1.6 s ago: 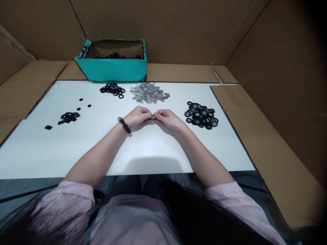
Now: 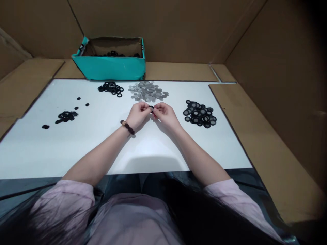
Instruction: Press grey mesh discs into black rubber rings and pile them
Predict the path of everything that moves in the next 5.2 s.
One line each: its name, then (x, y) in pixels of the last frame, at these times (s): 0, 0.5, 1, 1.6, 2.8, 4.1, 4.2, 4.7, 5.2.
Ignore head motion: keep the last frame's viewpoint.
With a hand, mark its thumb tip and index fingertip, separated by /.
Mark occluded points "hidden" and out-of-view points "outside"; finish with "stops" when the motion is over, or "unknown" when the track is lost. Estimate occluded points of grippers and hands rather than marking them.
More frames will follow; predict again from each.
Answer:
black rubber ring: (151, 108) (152, 109) (151, 107) hidden (151, 117) (176, 108) (187, 106) hidden hidden
grey mesh disc: (151, 109) (152, 110) (151, 108) hidden (151, 117) (176, 108) (187, 106) hidden hidden
black rubber ring: (119, 95) (119, 95) (119, 95) (119, 95) (119, 95) (119, 95) (119, 95) (137, 103) (156, 111)
left hand: (151, 110)/(148, 111) (152, 111)/(150, 112) (150, 109)/(148, 111) (155, 118)/(152, 118) (151, 120)/(148, 121) (119, 97)/(120, 92) (117, 98)/(117, 92) (118, 98)/(120, 97) (155, 115)/(156, 114)
right hand: (150, 109)/(154, 110) (152, 108)/(153, 109) (150, 107)/(154, 106) (153, 114)/(150, 114) (151, 116)/(147, 116) (177, 105)/(173, 107) (188, 104)/(184, 105) (193, 98)/(190, 98) (151, 109)/(156, 114)

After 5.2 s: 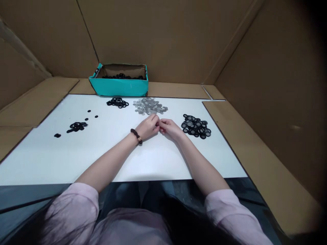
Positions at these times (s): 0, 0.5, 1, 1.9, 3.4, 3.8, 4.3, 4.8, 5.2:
grey mesh disc: hidden hidden hidden (155, 122) (158, 125) (158, 128) stops
left hand: (157, 126)/(158, 126) (137, 111)/(138, 113) (135, 106)/(137, 106) (156, 123)/(156, 120) (155, 122)/(155, 126) (158, 127)/(156, 130) (154, 128)/(153, 129) (156, 128)/(156, 129) (157, 129)/(156, 131)

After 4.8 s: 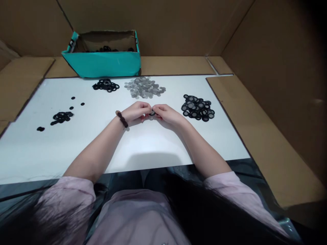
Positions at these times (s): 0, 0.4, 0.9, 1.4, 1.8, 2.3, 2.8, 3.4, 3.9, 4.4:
black rubber ring: (152, 112) (153, 114) (153, 111) (152, 112) (152, 107) (151, 106) (150, 105) (152, 105) stops
grey mesh disc: (152, 112) (153, 114) (153, 111) (152, 112) (152, 107) (151, 106) (150, 106) (152, 106) stops
left hand: (152, 113)/(151, 114) (153, 114)/(151, 116) (152, 112)/(151, 112) (153, 112)/(151, 113) (153, 108)/(149, 111) (153, 108)/(149, 109) (152, 106)/(150, 107) (154, 107)/(150, 108) (154, 107)/(152, 107) (155, 108)/(150, 109)
right hand: (149, 107)/(157, 115) (149, 108)/(156, 115) (150, 108)/(157, 114) (150, 106)/(156, 114) (154, 106)/(156, 110) (152, 107)/(152, 105) (151, 109)/(151, 104) (154, 106)/(150, 104) (155, 105)/(157, 107) (155, 107)/(155, 109)

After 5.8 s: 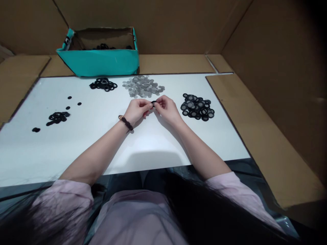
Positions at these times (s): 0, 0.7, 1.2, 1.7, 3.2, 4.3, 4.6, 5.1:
black rubber ring: (154, 103) (152, 103) (150, 103) (153, 108) (150, 103) (152, 106) (166, 101) hidden
grey mesh disc: (154, 104) (152, 104) (150, 103) (153, 108) (150, 104) (152, 107) (166, 101) hidden
left hand: (155, 106)/(151, 108) (154, 106)/(150, 108) (152, 104)/(147, 107) (153, 109)/(150, 110) (152, 105)/(148, 108) (154, 108)/(150, 111) (143, 99)/(141, 99) (109, 84)/(107, 87)

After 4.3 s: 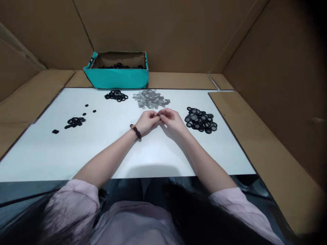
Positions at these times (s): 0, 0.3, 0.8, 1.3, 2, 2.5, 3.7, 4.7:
black rubber ring: (158, 116) (171, 112) hidden hidden hidden hidden hidden hidden
grey mesh disc: (158, 117) (171, 112) hidden hidden hidden hidden hidden hidden
black rubber ring: hidden hidden hidden (162, 116) (164, 112) (166, 110) (158, 117) (158, 120)
grey mesh disc: hidden hidden hidden hidden hidden (144, 97) (158, 117) (158, 120)
left hand: (160, 118)/(157, 120) (151, 110)/(149, 109) (121, 95)/(120, 98) (164, 120)/(168, 110) (146, 104)/(147, 104) (143, 102)/(148, 99) (157, 117)/(156, 119) (156, 118)/(155, 121)
right hand: (159, 117)/(158, 116) (175, 112)/(170, 111) (194, 109)/(192, 108) (160, 113)/(163, 116) (166, 110)/(165, 114) (165, 109)/(165, 113) (160, 118)/(161, 120) (157, 119)/(161, 124)

